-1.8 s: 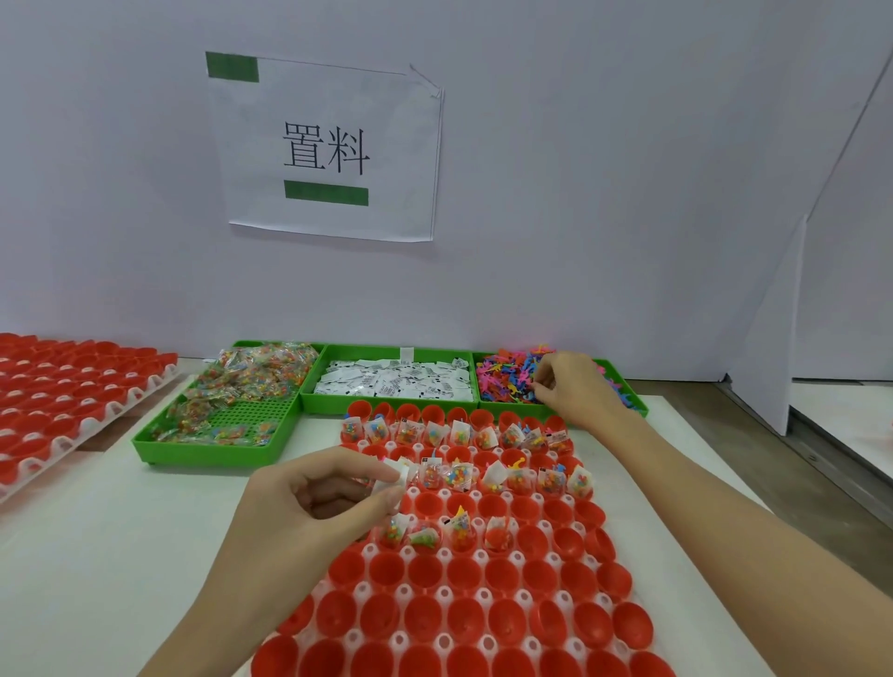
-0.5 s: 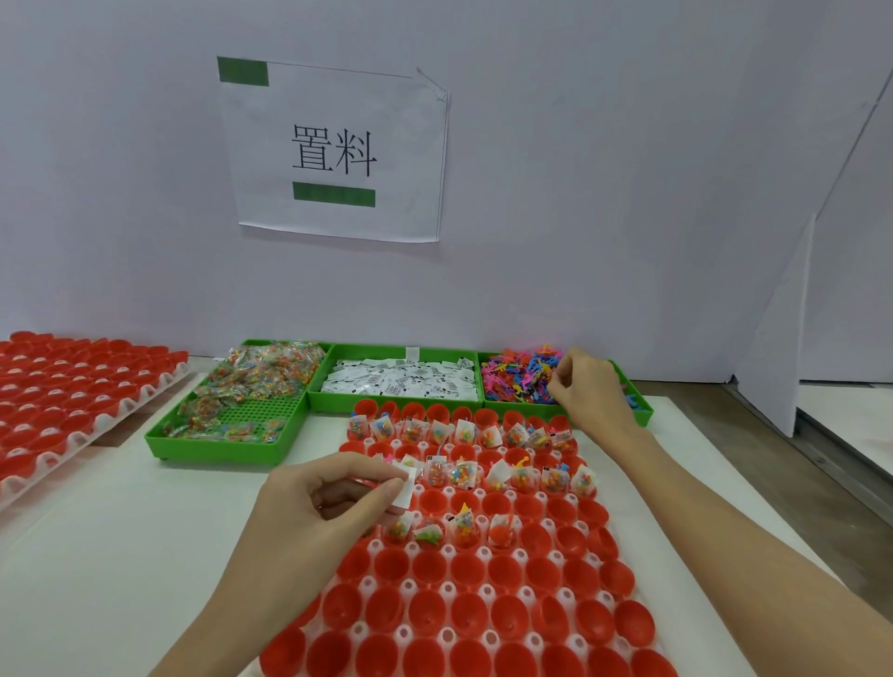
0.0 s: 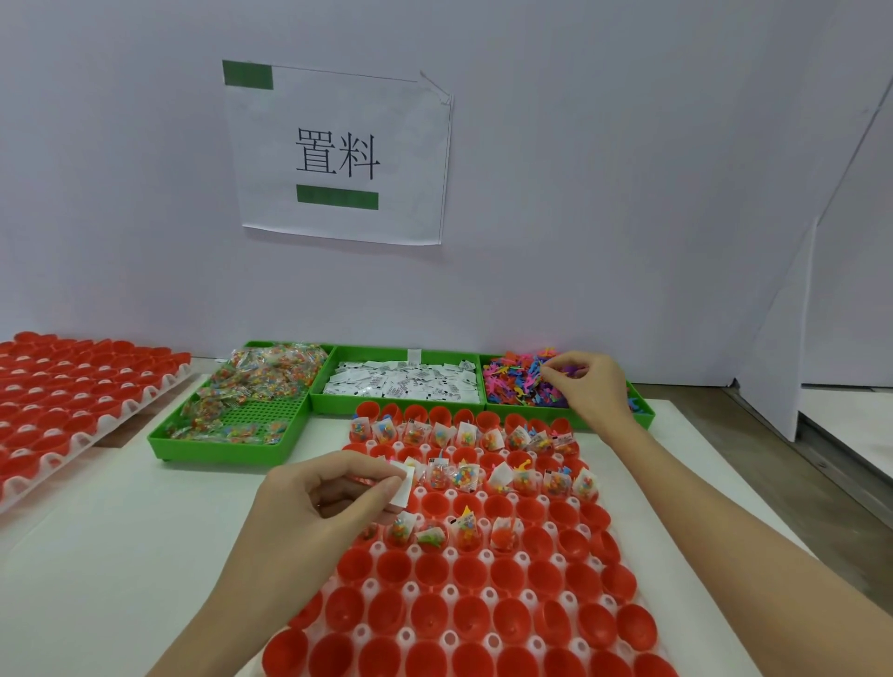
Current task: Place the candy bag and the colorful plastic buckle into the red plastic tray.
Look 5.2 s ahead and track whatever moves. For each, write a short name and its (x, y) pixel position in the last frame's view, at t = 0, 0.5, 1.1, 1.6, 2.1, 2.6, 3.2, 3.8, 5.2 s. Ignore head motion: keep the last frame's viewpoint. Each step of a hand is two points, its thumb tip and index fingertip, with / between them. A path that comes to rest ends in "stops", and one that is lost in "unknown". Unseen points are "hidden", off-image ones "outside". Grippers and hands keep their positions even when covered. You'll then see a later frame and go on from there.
candy bag with white label: (400, 486) (400, 479) (420, 495) (520, 466) (523, 461) (528, 492) (534, 527) hidden hidden
orange-red plastic buckle: hidden (543, 358) (547, 459) (540, 471) (537, 462) hidden hidden hidden hidden
left hand: (396, 489)/(404, 482) (394, 487)/(404, 474) (415, 501)/(425, 475) (537, 480)/(534, 451) (538, 481)/(535, 446) (549, 505)/(550, 461) (549, 530)/(553, 503) (539, 519)/(551, 505) (555, 523)/(561, 488)
right hand: (544, 367)/(546, 369) (536, 366)/(530, 371) (559, 463)/(548, 446) (550, 477)/(549, 469) (545, 471)/(553, 468) (541, 481)/(552, 480) (539, 527)/(544, 525) (537, 539)/(543, 523) (546, 532)/(545, 529)

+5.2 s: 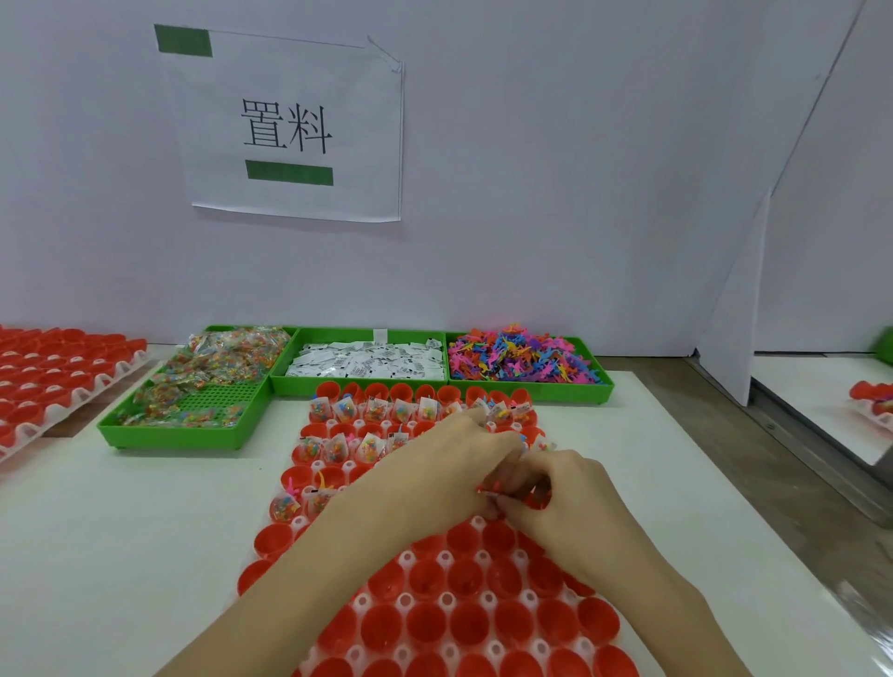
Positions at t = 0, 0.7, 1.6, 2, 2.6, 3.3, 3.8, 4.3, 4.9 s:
clear candy bag: hidden hidden hidden hidden (334, 427) (348, 439) (342, 432) (391, 466) (388, 471)
small white paper label: hidden hidden hidden hidden hidden hidden (418, 394) (412, 481) (403, 490)
left hand: (505, 490)/(512, 457) (509, 491)/(514, 445) (219, 417)/(241, 406) (205, 375)/(220, 371) (326, 429)/(348, 421) (352, 440)/(358, 429) (347, 445)/(342, 417) (394, 486)/(379, 467) (389, 475)/(407, 477)
right hand: (497, 500)/(494, 497) (523, 499)/(498, 484) (535, 462)/(514, 470) (531, 458)/(511, 465) (515, 450)/(495, 449) (426, 374)/(426, 372) (429, 380)/(421, 376) (420, 467)/(414, 462) (410, 475)/(413, 461)

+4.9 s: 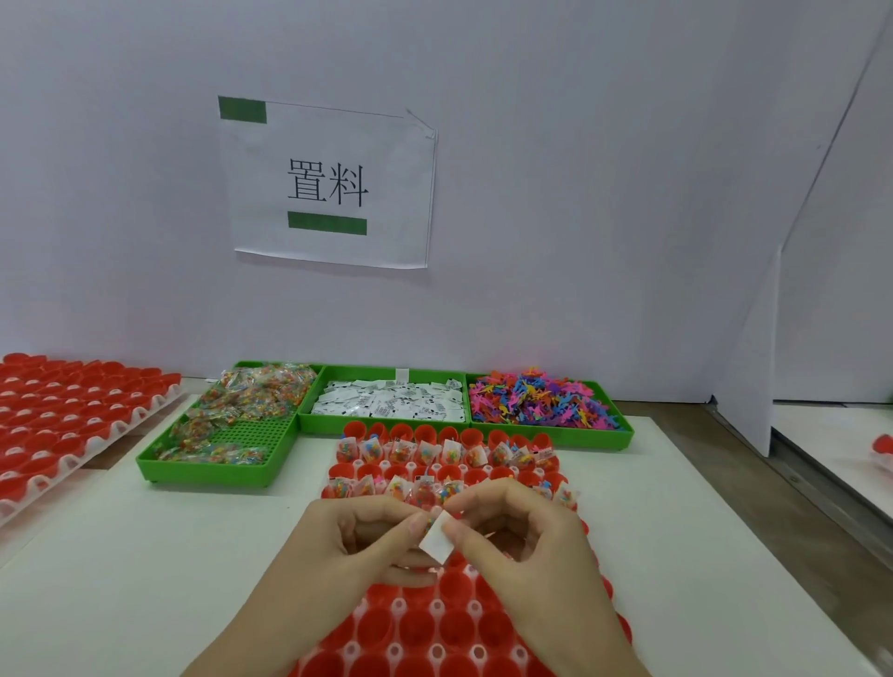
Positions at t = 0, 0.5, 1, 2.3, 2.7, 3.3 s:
clear candy bag: (426, 518) hidden hidden hidden hidden (534, 525)
small white paper label: (440, 537) (423, 518) (407, 505) (444, 534) (482, 530) (533, 524)
pink plastic buckle: hidden hidden hidden (456, 515) (489, 513) (534, 509)
left hand: (427, 522)/(443, 524) (420, 531)/(425, 512) (403, 513)/(401, 497) (442, 536)/(432, 520) unknown
right hand: (446, 523)/(450, 509) (486, 454)/(478, 453) (546, 405)/(526, 406) (461, 522)/(448, 503) (462, 528)/(436, 544) (541, 511)/(538, 523)

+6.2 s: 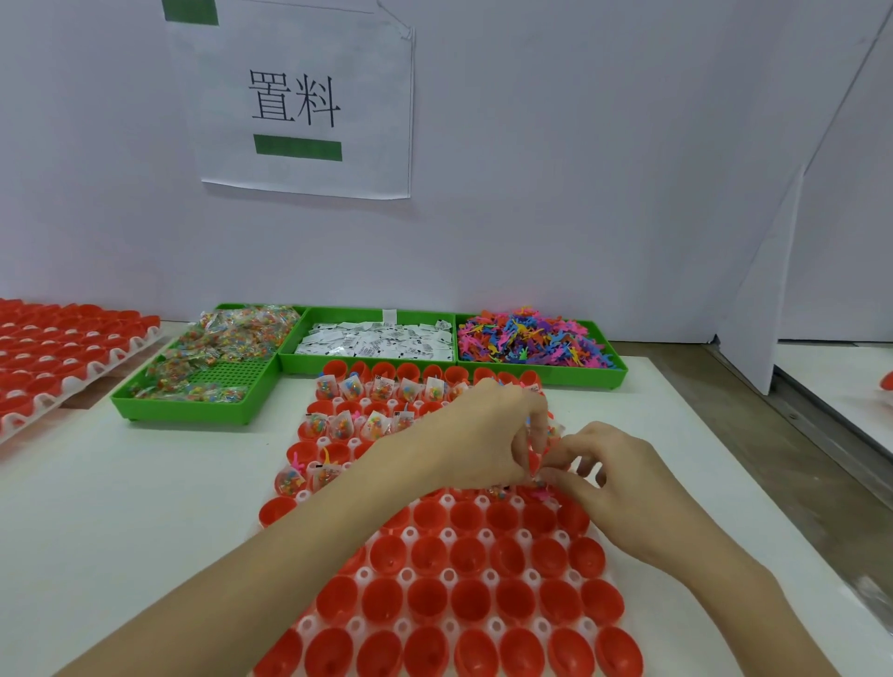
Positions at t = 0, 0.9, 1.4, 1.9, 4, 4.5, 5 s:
pink plastic buckle: (546, 496) (534, 478) (534, 479) (533, 480) (536, 471) stops
left hand: (528, 466)/(532, 444) (517, 468)/(529, 454) (511, 445)/(526, 433) (513, 459)/(513, 443) unknown
right hand: (541, 472)/(536, 479) (536, 481)/(545, 478) (533, 479)/(542, 476) (540, 482)/(541, 479) (540, 464)/(523, 462) (532, 474)/(523, 471) (537, 466)/(529, 470)

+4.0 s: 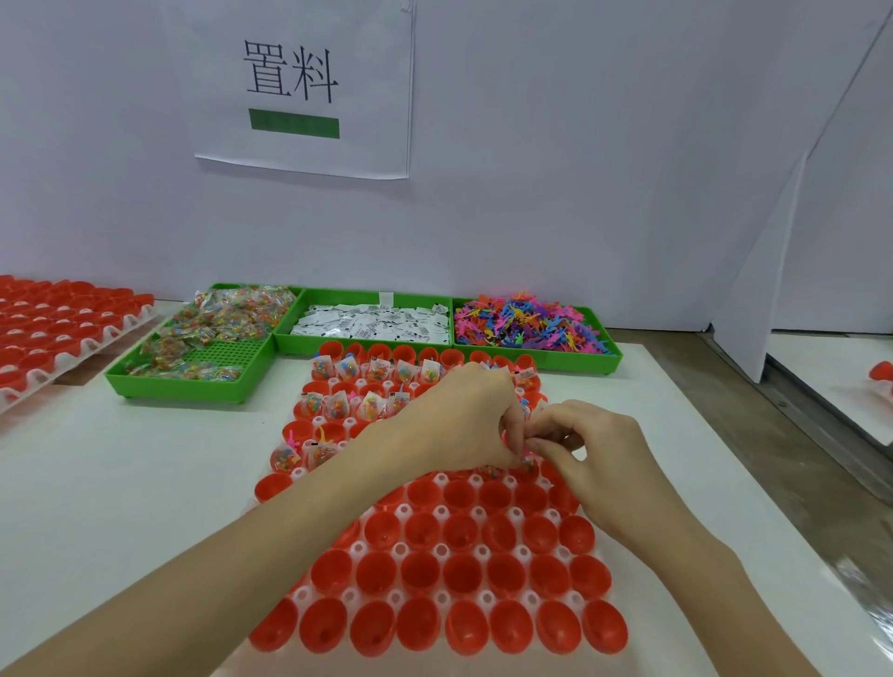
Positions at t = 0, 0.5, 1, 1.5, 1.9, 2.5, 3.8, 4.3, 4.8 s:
clear candy bag: hidden hidden hidden hidden hidden (220, 369) (362, 370) (311, 364) (303, 365)
right hand: (533, 445)/(516, 442) (525, 455)/(516, 451) (530, 447)/(522, 450) (544, 423)/(543, 438) (546, 413)/(540, 433) (487, 452)/(480, 448) (548, 407)/(531, 403) (433, 327)/(421, 325) (381, 335)/(383, 333)

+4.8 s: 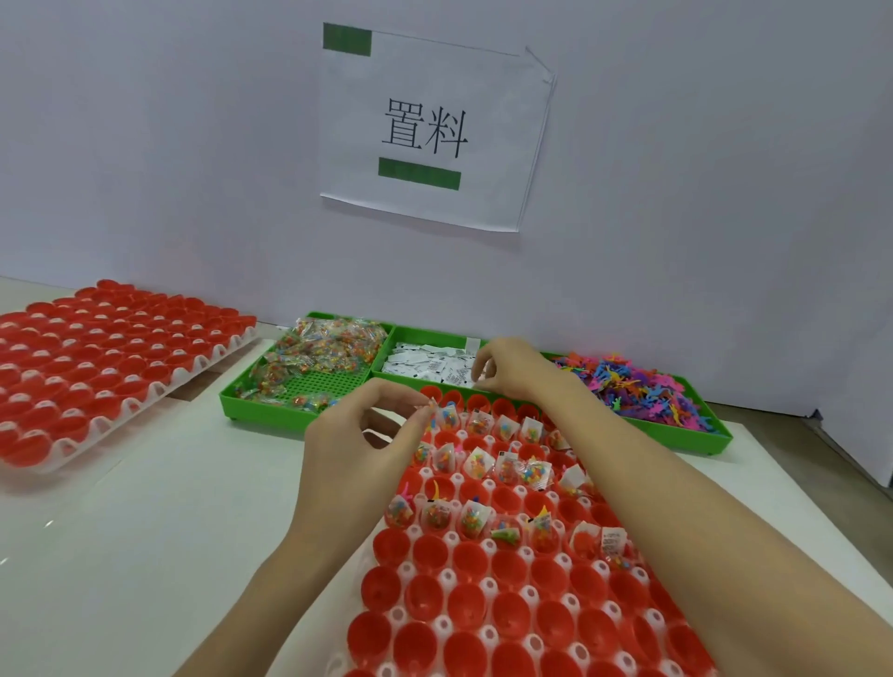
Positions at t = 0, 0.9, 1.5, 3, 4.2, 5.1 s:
clear candy bag: (437, 417) (439, 415) (451, 421) (533, 493) (525, 488) (590, 551)
small white paper label: hidden hidden (511, 363) (534, 474) (528, 470) (596, 523)
left hand: (428, 411)/(428, 408) (426, 414)/(427, 412) (440, 425)/(443, 413) (520, 492)/(525, 467) (520, 485)/(521, 466) (587, 538)/(583, 511)
right hand: (476, 384)/(476, 381) (487, 373)/(489, 369) (507, 359)/(512, 361) (661, 379)/(633, 378) (656, 380)/(649, 366) (605, 535)/(598, 520)

